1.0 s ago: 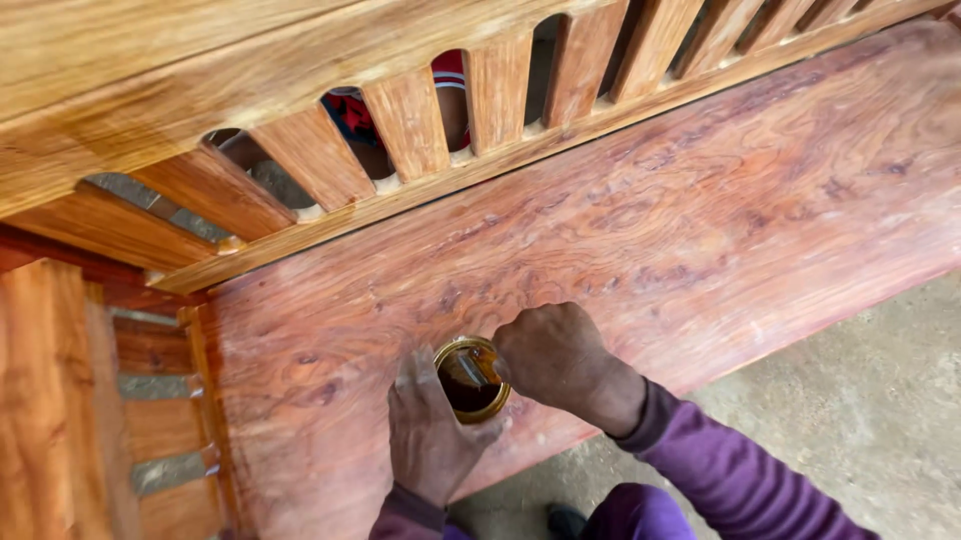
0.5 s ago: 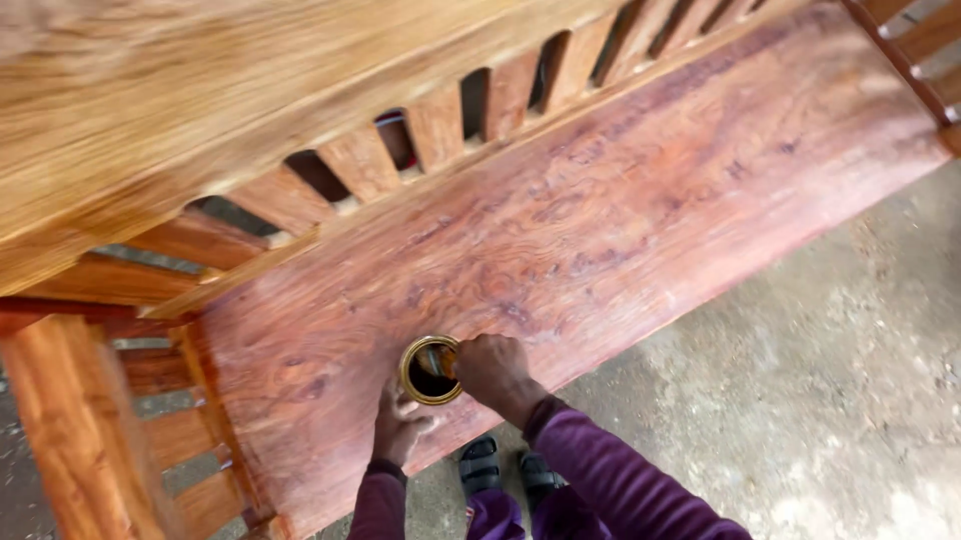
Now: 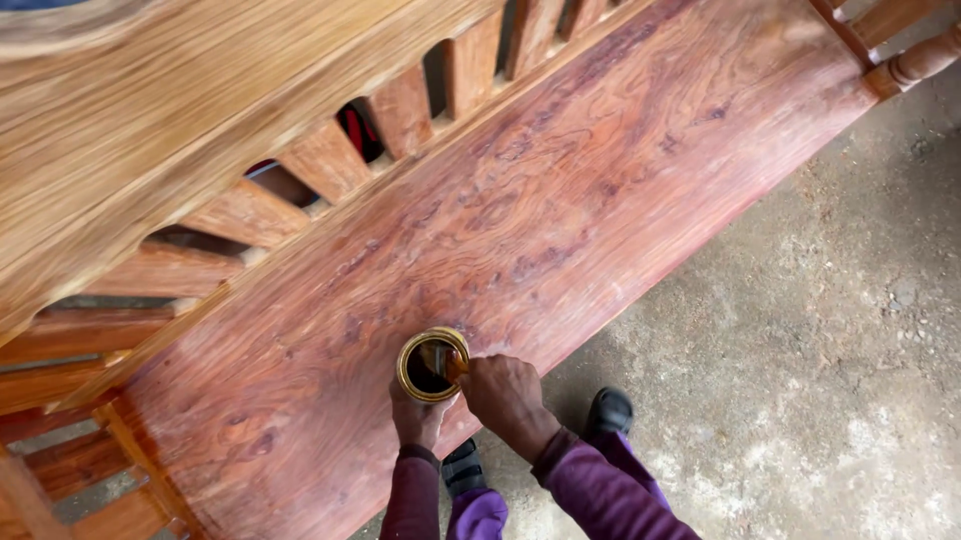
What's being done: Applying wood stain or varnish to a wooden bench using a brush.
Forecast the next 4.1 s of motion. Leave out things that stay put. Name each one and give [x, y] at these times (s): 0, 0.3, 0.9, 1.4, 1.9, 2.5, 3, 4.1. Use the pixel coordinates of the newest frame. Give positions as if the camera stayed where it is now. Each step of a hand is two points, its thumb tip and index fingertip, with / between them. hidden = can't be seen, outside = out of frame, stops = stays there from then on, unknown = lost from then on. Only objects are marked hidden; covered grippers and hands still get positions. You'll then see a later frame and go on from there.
small metal varnish can: [432, 364] [572, 263] outside outside outside stops
paintbrush with orange handle: [449, 363] [513, 307] [720, 148] [867, 42] [869, 1] [818, 59] [789, 86] outside
left hand: [457, 386]/[423, 362] [494, 352]/[461, 328] [667, 209]/[640, 192] [773, 135]/[740, 114] [826, 111]/[790, 123] [850, 70]/[844, 85] [810, 109]/[787, 108] outside
right hand: [461, 373]/[478, 383] [529, 323]/[548, 332] [738, 157]/[749, 174] [888, 48]/[894, 66] [905, 6]/[895, 25] outside outside outside

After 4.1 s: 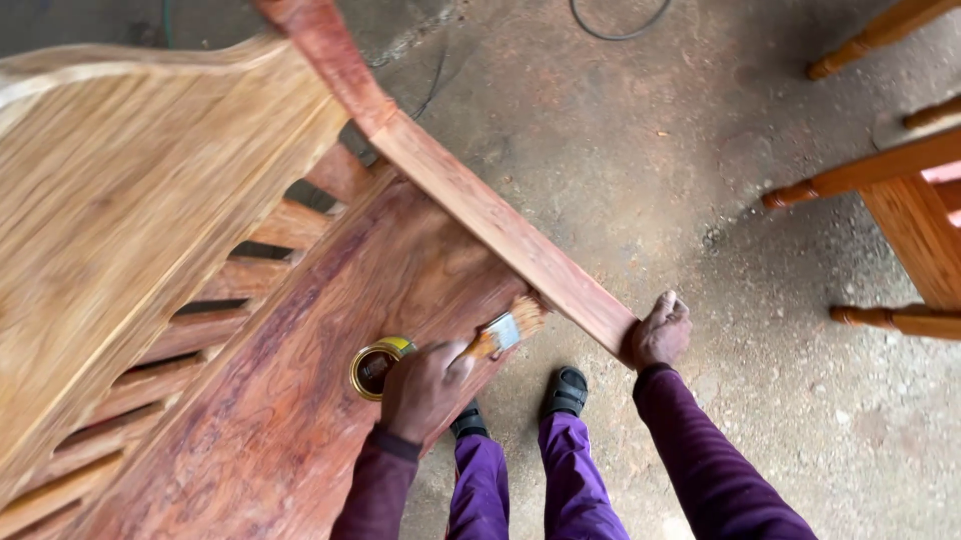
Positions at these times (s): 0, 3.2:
paintbrush with orange handle: [499, 334] [392, 184]
left hand: [464, 357]/[462, 348] [399, 219]/[382, 213]
right hand: [668, 293]/[668, 302] [652, 509]/[642, 508]

